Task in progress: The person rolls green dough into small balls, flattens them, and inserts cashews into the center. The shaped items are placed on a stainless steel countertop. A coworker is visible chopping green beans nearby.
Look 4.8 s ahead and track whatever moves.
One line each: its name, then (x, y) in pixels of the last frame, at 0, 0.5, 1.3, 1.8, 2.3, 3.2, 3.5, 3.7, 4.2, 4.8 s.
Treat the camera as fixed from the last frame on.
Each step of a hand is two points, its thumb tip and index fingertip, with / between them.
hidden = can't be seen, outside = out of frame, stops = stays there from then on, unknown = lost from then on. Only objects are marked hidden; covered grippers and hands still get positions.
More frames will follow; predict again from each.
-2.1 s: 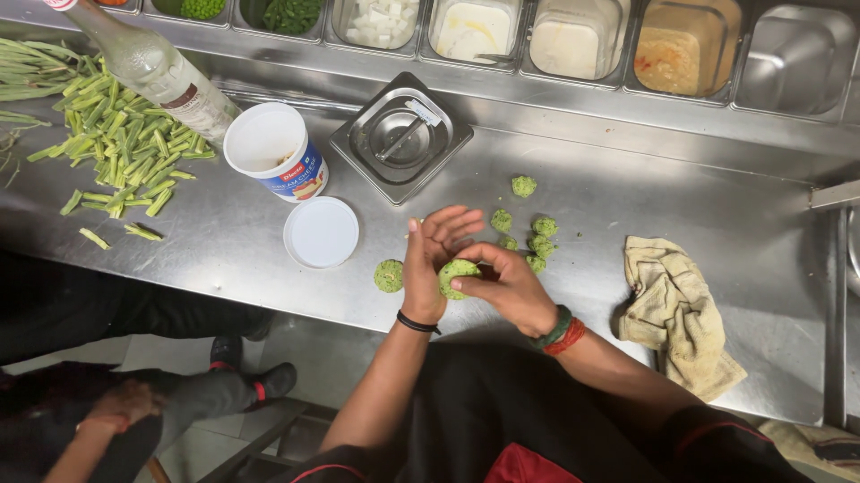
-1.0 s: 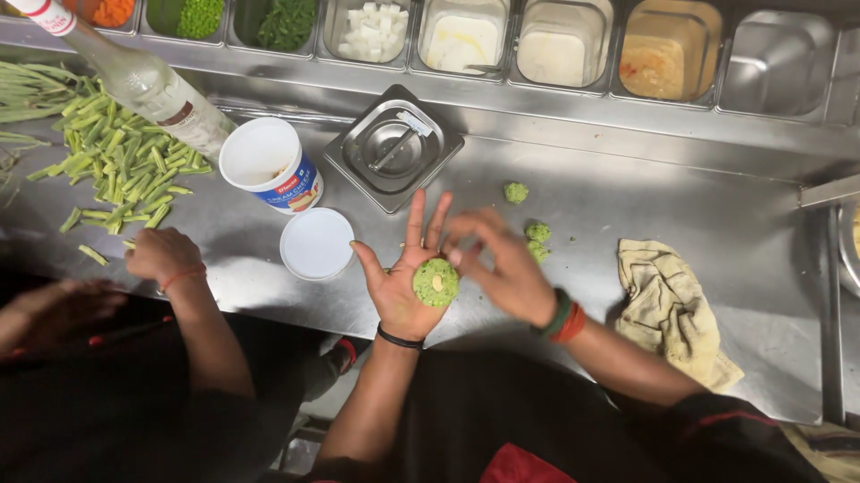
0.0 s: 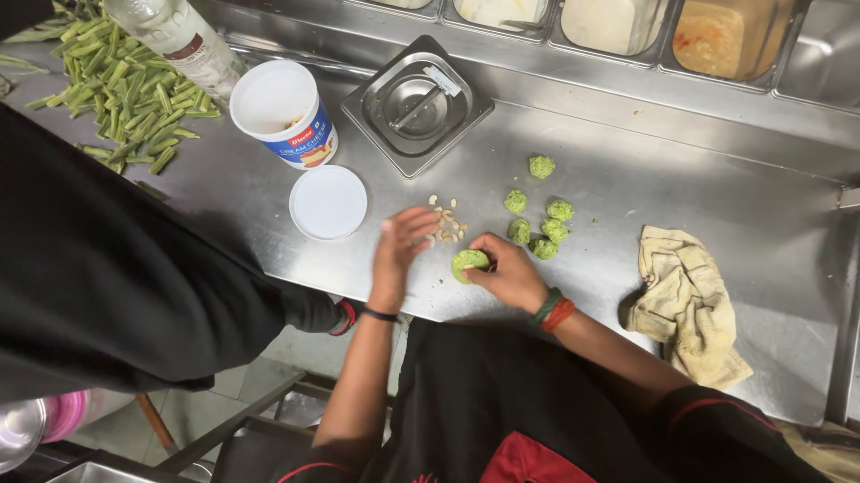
green dough patty: (469, 266) (440, 274) stops
green dough ball: (519, 232) (510, 237) (463, 290) (472, 288) (538, 252) (565, 242) (574, 238) (553, 267) (547, 261) (607, 251)
cashew piece: (470, 264) (438, 277) stops
left hand: (385, 218)/(424, 206) (375, 260)/(383, 255) (456, 213)/(472, 129) (448, 194)/(468, 113) (473, 173)/(510, 117) (500, 158)/(518, 101) (545, 187)/(537, 110) (534, 178)/(535, 112) (505, 176)/(510, 117) (532, 182)/(533, 117)
right hand: (460, 274)/(465, 256) (504, 244)/(505, 223) (489, 248)/(479, 189) (508, 245)/(480, 157) (531, 219)/(506, 150) (553, 216)/(527, 150) (574, 202)/(537, 140) (573, 214)/(545, 142) (564, 221)/(526, 151) (607, 212)/(555, 143)

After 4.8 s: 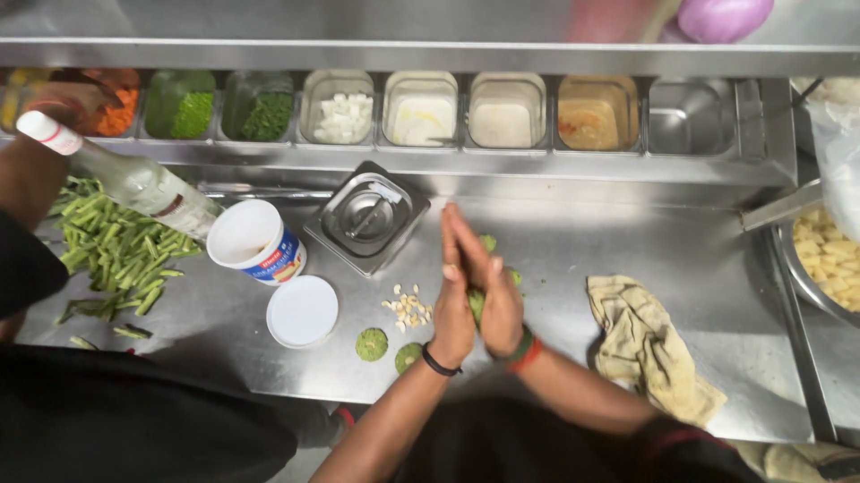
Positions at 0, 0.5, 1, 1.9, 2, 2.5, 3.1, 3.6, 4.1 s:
green dough ball: (476, 305) (473, 325) (461, 319) (461, 323) (459, 328) (463, 326) (436, 330) (428, 323) (383, 314)
left hand: (437, 263)/(436, 214) (435, 272)/(429, 214) (414, 275)/(421, 214) (400, 276)/(423, 219) (393, 265)/(417, 214) (407, 278)/(420, 220) (380, 281)/(390, 216) (381, 298)/(392, 240) (317, 280)/(356, 228)
right hand: (497, 275)/(453, 231) (497, 283)/(448, 240) (477, 302)/(435, 245) (479, 299)/(439, 253) (480, 309)/(435, 265) (482, 298)/(432, 259) (456, 313)/(416, 265) (430, 334)/(398, 268) (394, 305)/(355, 255)

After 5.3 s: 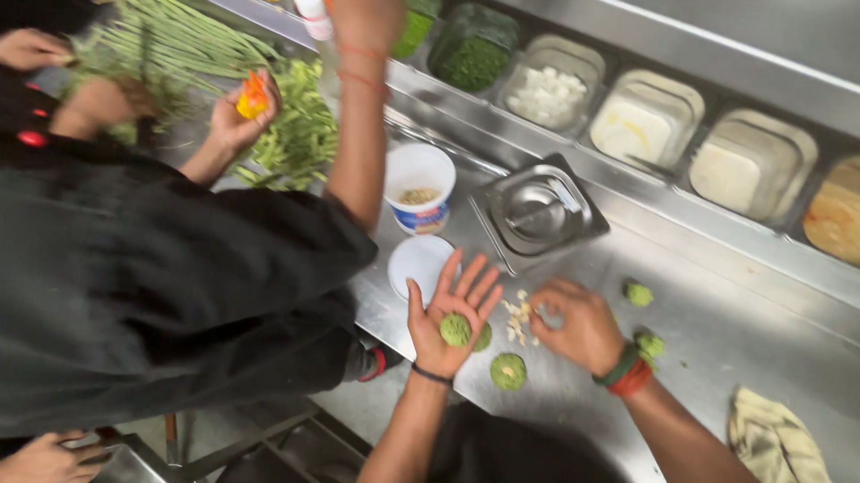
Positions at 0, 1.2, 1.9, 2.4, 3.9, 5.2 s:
green dough ball: (456, 329) (521, 347) hidden hidden (691, 343) (582, 352)
left hand: (406, 276)/(460, 247) (485, 281)/(576, 268) (526, 280)/(556, 241) (529, 267)/(592, 232) (587, 283)/(593, 235) (542, 287)/(637, 253)
right hand: (533, 317)/(532, 307) (530, 348)/(544, 340) (572, 343)/(537, 261) (557, 367)/(567, 270) (770, 305)/(651, 230) (596, 357)/(602, 328)

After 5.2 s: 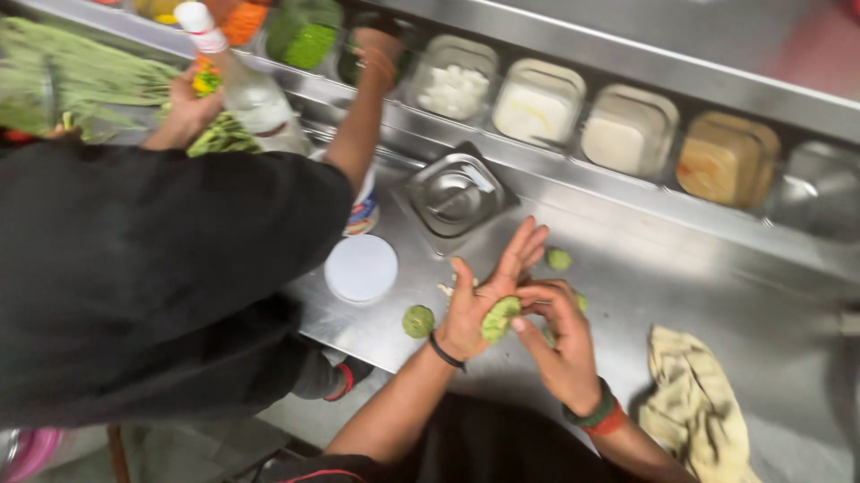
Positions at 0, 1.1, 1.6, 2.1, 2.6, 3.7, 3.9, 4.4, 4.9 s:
green dough ball: (500, 319) (512, 320) (516, 315) (508, 321) (513, 320) (502, 309) (512, 317) (512, 337) (507, 324)
left hand: (448, 263)/(532, 224) (469, 270)/(515, 244) (457, 267)/(510, 254) (464, 256)/(512, 251) (482, 270)/(530, 260) (440, 256)/(512, 222) (455, 249)/(510, 230) (528, 305)/(555, 288) (456, 268)/(504, 251)
right hand: (516, 323)/(518, 296) (516, 327)/(521, 310) (513, 320)/(518, 308) (506, 324)/(510, 311) (511, 318)/(519, 312) (507, 327)/(521, 302) (514, 331)/(519, 307) (506, 343)/(498, 317) (509, 330)/(505, 313)

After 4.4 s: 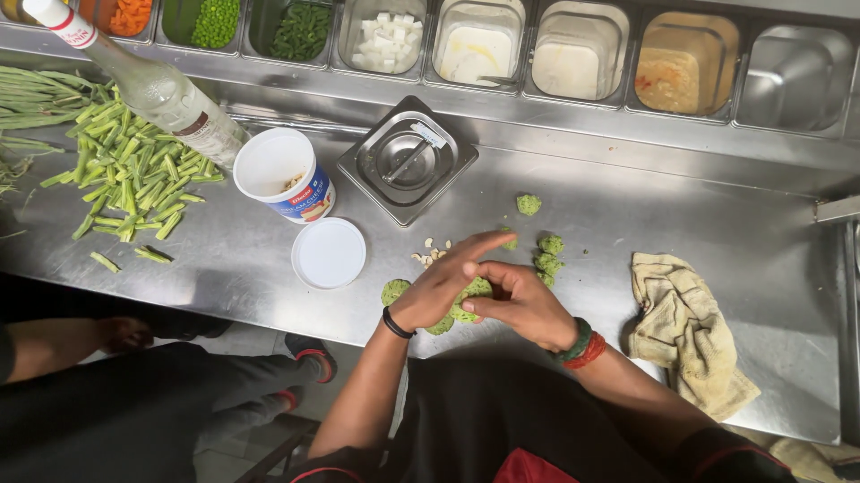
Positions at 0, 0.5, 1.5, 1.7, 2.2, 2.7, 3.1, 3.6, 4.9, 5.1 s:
green dough ball: (472, 298) (465, 285) (449, 285) (455, 284) (465, 289) (465, 282) (466, 288) (455, 295) hidden hidden
left hand: (477, 264)/(508, 240) (399, 239)/(450, 210) (388, 240)/(456, 194) (371, 240)/(450, 192) (425, 235)/(469, 206) (404, 228)/(456, 209) (436, 228)/(493, 228) (406, 233)/(455, 228) (440, 235)/(460, 170) (468, 252)/(469, 172)
right hand: (468, 304)/(458, 279) (470, 290)/(465, 273) (412, 287)/(415, 197) (487, 242)/(467, 197) (471, 297)/(463, 274) (467, 291)/(462, 269) (466, 294)/(459, 272) (463, 297)/(459, 281) (485, 289)/(470, 222) (505, 276)/(486, 205)

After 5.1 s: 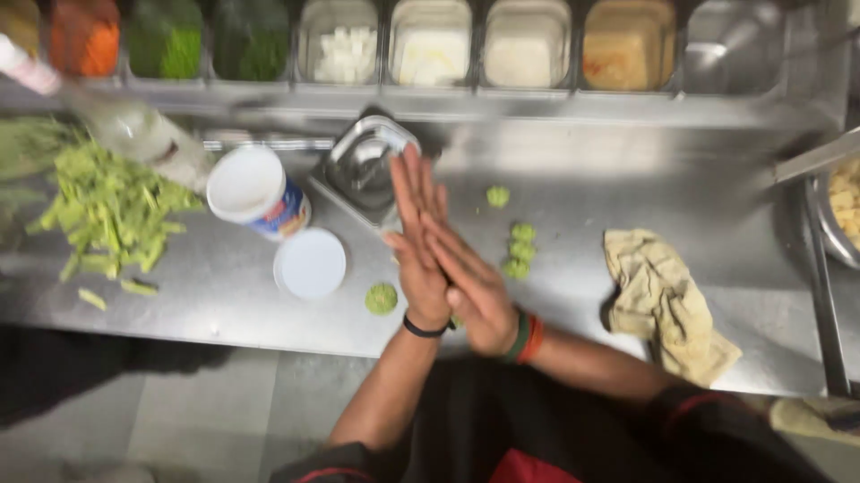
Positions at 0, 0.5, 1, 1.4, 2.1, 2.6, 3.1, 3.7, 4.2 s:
green dough ball: hidden hidden (469, 270) (494, 262) (476, 289) (489, 283) (478, 284) (466, 285) hidden
left hand: (412, 245)/(412, 168) (425, 227)/(425, 161) (430, 229)/(430, 168) (444, 234)/(451, 171) (428, 246)/(422, 174) (468, 254)/(437, 173) (425, 250)/(414, 167) (416, 271)/(410, 180) (377, 273)/(395, 209)
right hand: (452, 264)/(429, 197) (468, 267)/(439, 199) (479, 266)/(449, 198) (496, 265)/(457, 201) (499, 258)/(449, 202) (513, 243)/(459, 194) (503, 235)/(449, 195) (503, 256)/(447, 191) (415, 324)/(381, 247)

